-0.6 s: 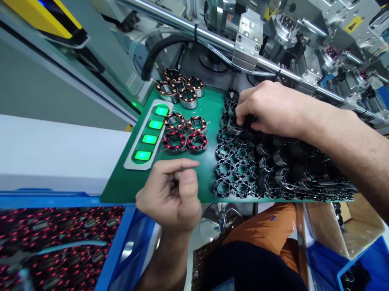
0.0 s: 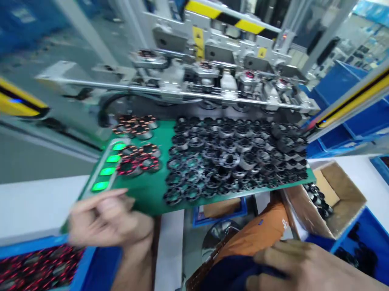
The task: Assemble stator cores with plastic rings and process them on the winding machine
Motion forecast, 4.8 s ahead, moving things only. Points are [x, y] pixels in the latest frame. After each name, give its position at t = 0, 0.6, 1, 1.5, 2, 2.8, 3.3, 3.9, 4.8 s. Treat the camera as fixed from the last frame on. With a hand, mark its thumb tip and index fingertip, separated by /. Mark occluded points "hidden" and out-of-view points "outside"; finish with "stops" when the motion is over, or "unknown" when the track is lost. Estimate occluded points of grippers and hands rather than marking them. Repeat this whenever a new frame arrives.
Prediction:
bunch of stator cores: hidden hidden hidden hidden [321, 192] [317, 192] [285, 186] [182, 167] hidden
left hand: [147, 191]/[149, 189] [319, 191]/[321, 192] [309, 184]/[309, 187] [317, 181]/[317, 179] [315, 190]/[319, 182] [288, 232]/[298, 239] [226, 193]/[210, 180] [127, 185]/[132, 179] [123, 182]/[136, 177]
right hand: outside/[252, 288] [318, 201]/[318, 195] [311, 200]/[311, 190] [327, 192]/[325, 188] [321, 206]/[320, 202] [313, 190]/[317, 189] unknown

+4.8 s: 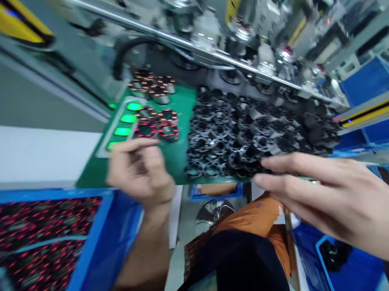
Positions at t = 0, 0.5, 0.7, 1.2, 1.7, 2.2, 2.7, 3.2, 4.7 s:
black plastic ring: hidden hidden hidden hidden [234, 189] [195, 169] [194, 166] hidden hidden
black and silver stator core: hidden hidden hidden [324, 204] [294, 219] [224, 168] [220, 167] hidden hidden
right hand: [280, 190]/[251, 182] [320, 210]/[318, 202] [309, 207]/[308, 201] [322, 208]/[322, 207] [303, 246]/[300, 231] [220, 167]/[224, 170] [225, 176]/[221, 178] [310, 204]/[308, 203] [316, 199]/[318, 190]

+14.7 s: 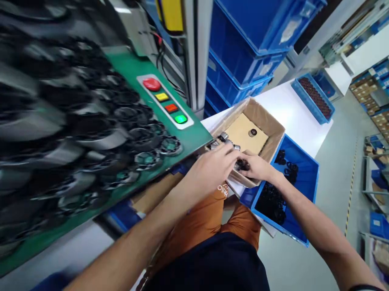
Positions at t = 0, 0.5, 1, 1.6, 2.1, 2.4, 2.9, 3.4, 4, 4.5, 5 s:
bunch of stator cores: hidden hidden [242, 143] [244, 146] [244, 146] [241, 143] hidden hidden outside hidden hidden
left hand: [231, 162]/[236, 162] [236, 148]/[238, 147] [237, 150]/[238, 141] [238, 153]/[234, 149] [240, 145]/[239, 142] [251, 162]/[251, 161] unknown
right hand: [240, 173]/[234, 160] [243, 161]/[242, 152] [239, 163]/[237, 158] [252, 151]/[249, 148] [248, 149]/[247, 145] [241, 147]/[241, 144] unknown

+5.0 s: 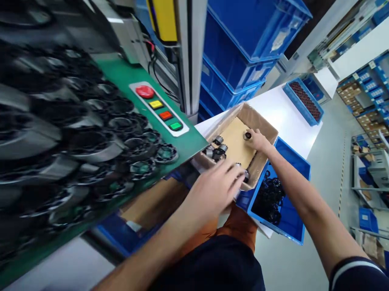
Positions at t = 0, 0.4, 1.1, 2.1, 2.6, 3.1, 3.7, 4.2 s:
left hand: [239, 174]/[241, 176] [233, 150]/[229, 145] unknown

